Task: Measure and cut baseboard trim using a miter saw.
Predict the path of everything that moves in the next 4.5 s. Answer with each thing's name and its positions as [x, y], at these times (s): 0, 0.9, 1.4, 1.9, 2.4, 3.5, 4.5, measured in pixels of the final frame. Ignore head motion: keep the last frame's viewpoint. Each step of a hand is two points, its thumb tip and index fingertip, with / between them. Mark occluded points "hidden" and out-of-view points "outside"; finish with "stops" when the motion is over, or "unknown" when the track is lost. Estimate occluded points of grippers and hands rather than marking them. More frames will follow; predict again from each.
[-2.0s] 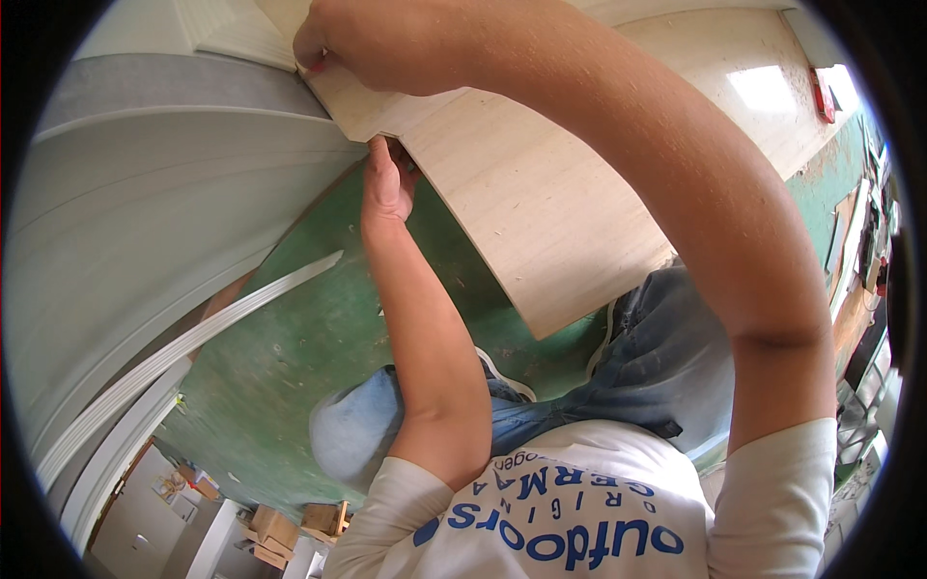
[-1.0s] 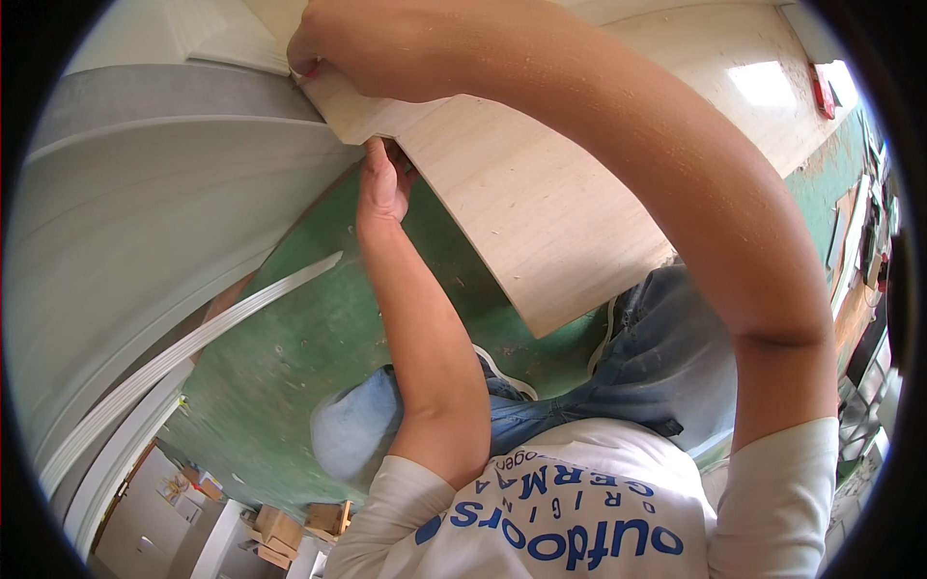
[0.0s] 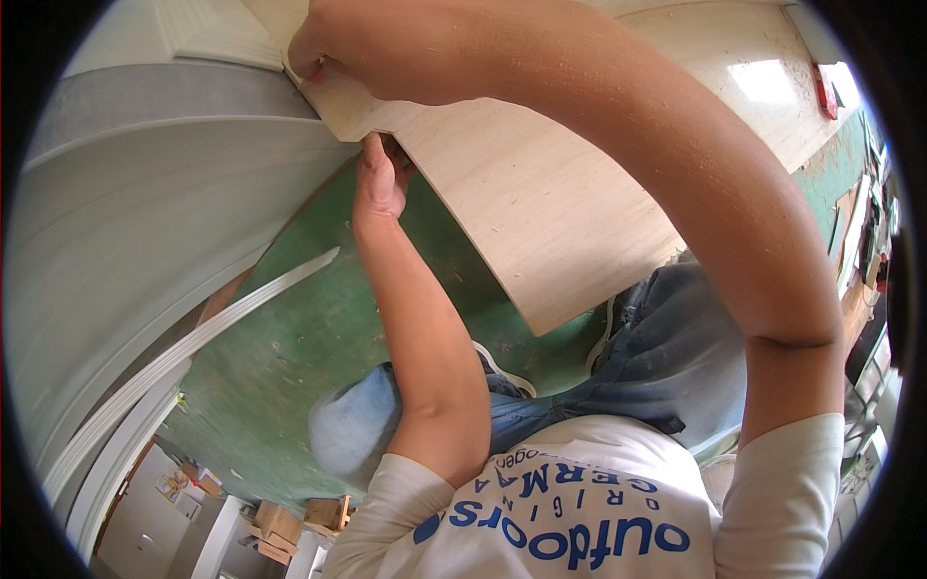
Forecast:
long white baseboard trim with gray back: [174, 90] [173, 87] [172, 93] [164, 98] [114, 97] outside [536, 539]
red carpenter pencil: [319, 64] [300, 62] [320, 92] [375, 50] [268, 119] hidden hidden
left hand: [362, 117]/[399, 113] [364, 115]/[402, 114] [361, 119]/[401, 117] [364, 118]/[400, 113] [377, 119]/[382, 109] outside [551, 545]/[532, 555]
right hand: [356, 81]/[356, 77] [336, 67]/[342, 65] [364, 96]/[371, 87] [403, 47]/[408, 39] [243, 168]/[231, 82] unknown

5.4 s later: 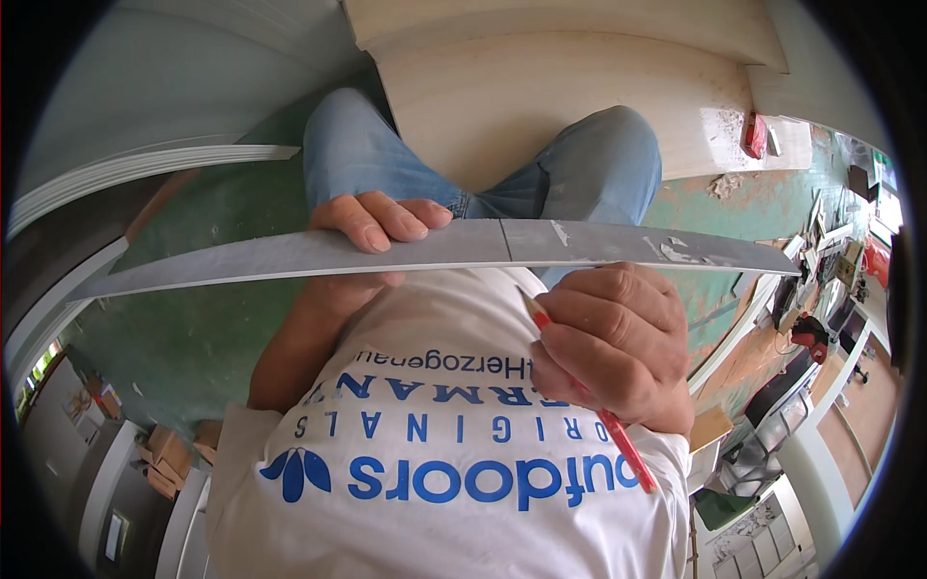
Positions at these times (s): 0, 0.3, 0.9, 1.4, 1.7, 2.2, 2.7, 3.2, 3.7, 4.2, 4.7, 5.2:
long white baseboard trim with gray back: [420, 246] [421, 248] [417, 249] [415, 245] [414, 245] [412, 243] [409, 241] [412, 233] [419, 234] [433, 211] [510, 168] [690, 289]
red carpenter pencil: [591, 398] [589, 395] [586, 399] [584, 392] [586, 385] [578, 378] [579, 377] [581, 371] [580, 379] [641, 241] [670, 201] [806, 312]
right hand: [528, 344]/[546, 331] [532, 333]/[550, 327] [530, 322]/[548, 321] [529, 311]/[544, 314] [530, 306]/[545, 307] [525, 305]/[544, 304] [520, 297]/[544, 305] [525, 281]/[548, 292] [513, 313]/[534, 311] [590, 214]/[627, 185] [644, 179]/[666, 154] [795, 310]/[813, 260]

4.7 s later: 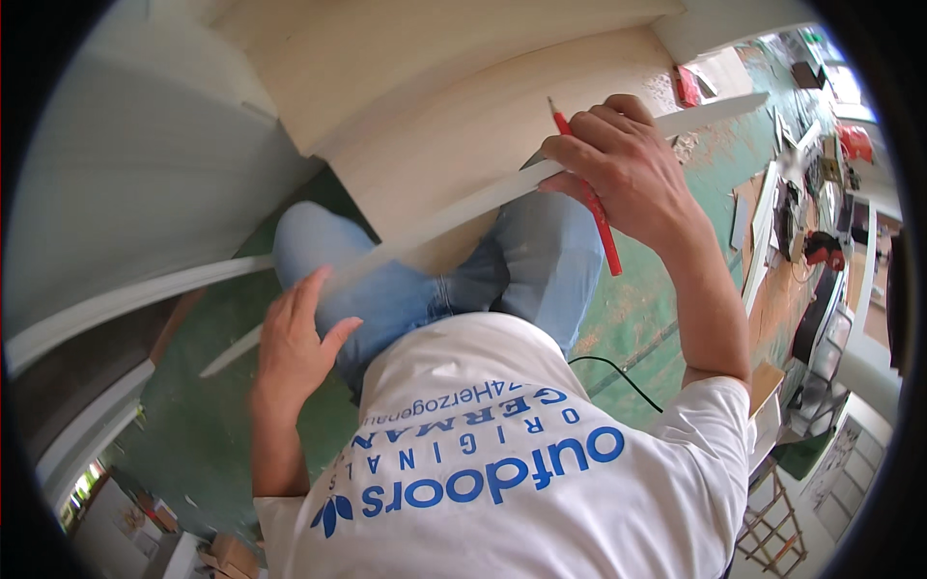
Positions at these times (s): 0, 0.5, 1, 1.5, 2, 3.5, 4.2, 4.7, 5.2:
long white baseboard trim with gray back: [442, 221] [624, 261] [874, 195] hidden hidden hidden [859, 189] [802, 187] [790, 187]
red carpenter pencil: [587, 191] [756, 224] hidden [820, 486] [830, 435] hidden [880, 233] [820, 220] [812, 221]
left hand: [350, 315]/[328, 283] [428, 383]/[418, 360] unknown
right hand: [557, 182]/[564, 152] [742, 229]/[737, 171] [833, 516]/[832, 505] [812, 496]/[801, 488] [823, 441]/[812, 443] unknown

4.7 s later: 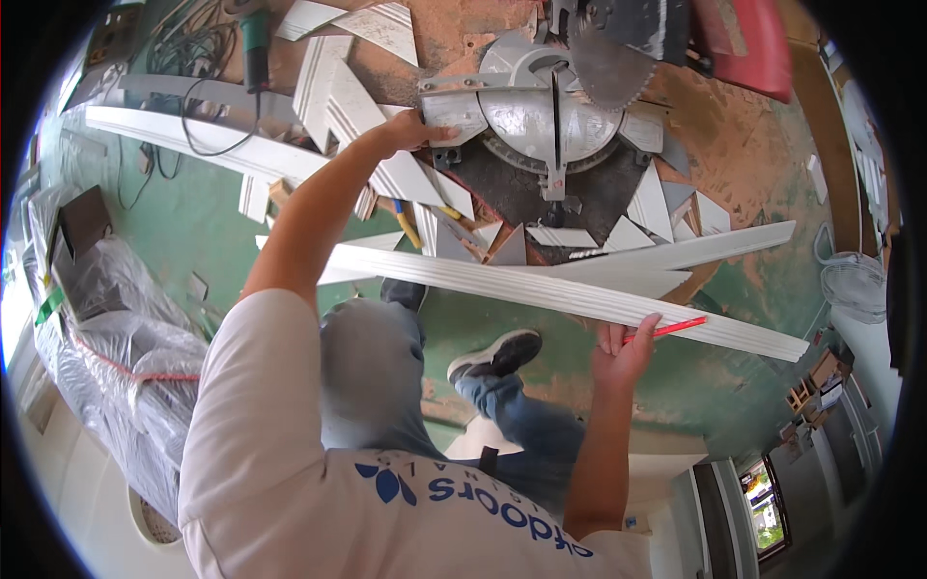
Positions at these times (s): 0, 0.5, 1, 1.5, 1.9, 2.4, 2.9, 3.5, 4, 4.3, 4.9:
long white baseboard trim with gray back: [536, 289] [534, 269] [512, 223] [514, 176] [474, 172] [478, 191] [473, 146] [478, 96] [485, 89] [487, 88] [473, 91]
red carpenter pencil: [666, 330] [629, 301] [616, 269] [617, 242] [620, 142] [592, 131] [615, 202] [580, 254] [530, 262] [478, 292] [478, 292]
small tan wood block: [637, 104] [637, 104] [637, 104] [637, 104] [637, 104] [610, 106] [630, 174] [603, 255] stops
left hand: [461, 134]/[440, 125] [441, 137]/[445, 132] [414, 182]/[430, 161] [441, 199]/[443, 171] [389, 186]/[395, 166] [384, 202]/[392, 184] [416, 158]/[420, 141] [455, 107]/[462, 93] [473, 98]/[514, 84] [467, 97]/[509, 84] [484, 95]/[509, 78]
right hand: [663, 314]/[632, 313] [658, 284]/[636, 277] [631, 234]/[611, 230] [607, 198]/[584, 196] [636, 140]/[646, 114] [636, 123]/[633, 106] [655, 198]/[654, 182] [584, 258]/[588, 260] [543, 267]/[544, 270] [527, 269]/[534, 272] [545, 207]/[548, 209]

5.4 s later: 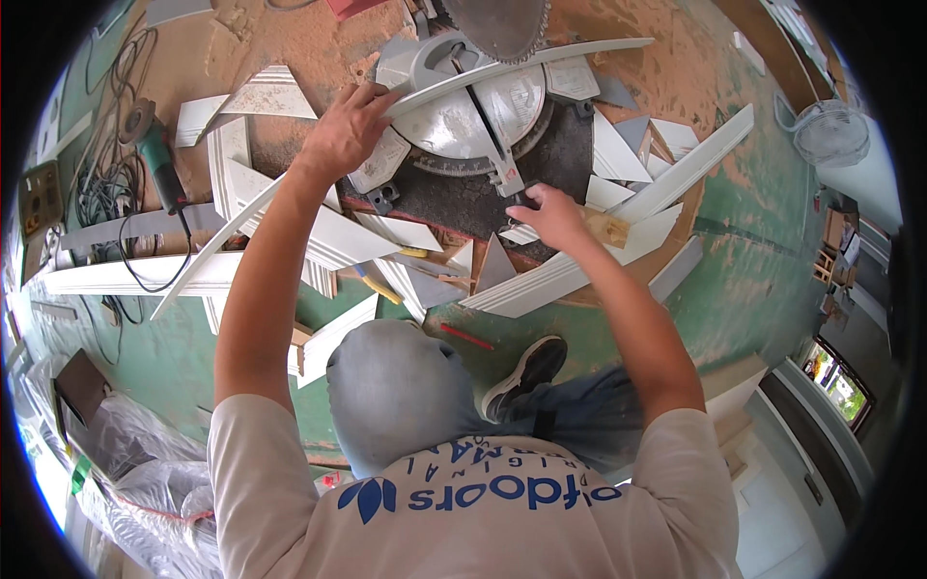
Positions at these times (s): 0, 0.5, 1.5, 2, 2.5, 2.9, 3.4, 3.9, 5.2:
right hand: [510, 209]/[513, 204] [508, 206]/[522, 195] [503, 210]/[505, 207] [419, 218]/[423, 215] [400, 209]/[410, 204] [390, 216]/[395, 217] [406, 212]/[399, 213] [401, 207]/[397, 209] [400, 224]/[404, 214]

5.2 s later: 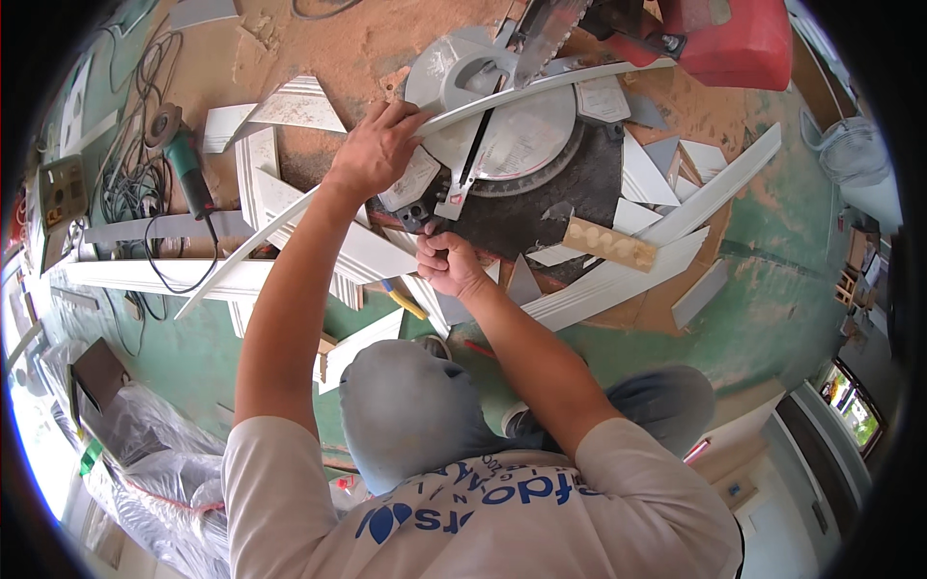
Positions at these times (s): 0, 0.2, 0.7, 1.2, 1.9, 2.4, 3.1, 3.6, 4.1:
long white baseboard trim with gray back: [398, 142] [402, 141] [398, 141] [393, 146] [376, 150] [392, 142] [411, 135] [421, 129] [423, 125]
left hand: [413, 141]/[431, 113] [416, 141]/[435, 114] [417, 138]/[435, 109] [404, 148]/[414, 115] [307, 202]/[300, 191] [319, 195]/[314, 183] [326, 191]/[325, 175] [420, 142]/[416, 114] [421, 132]/[421, 116]
right hand: [430, 241]/[435, 232] [419, 234]/[428, 228] [426, 227]/[431, 233] [564, 218]/[564, 210] [530, 92]/[527, 99] [532, 75]/[532, 85] [544, 74]/[540, 85] [541, 75]/[537, 88] [577, 72]/[567, 90]

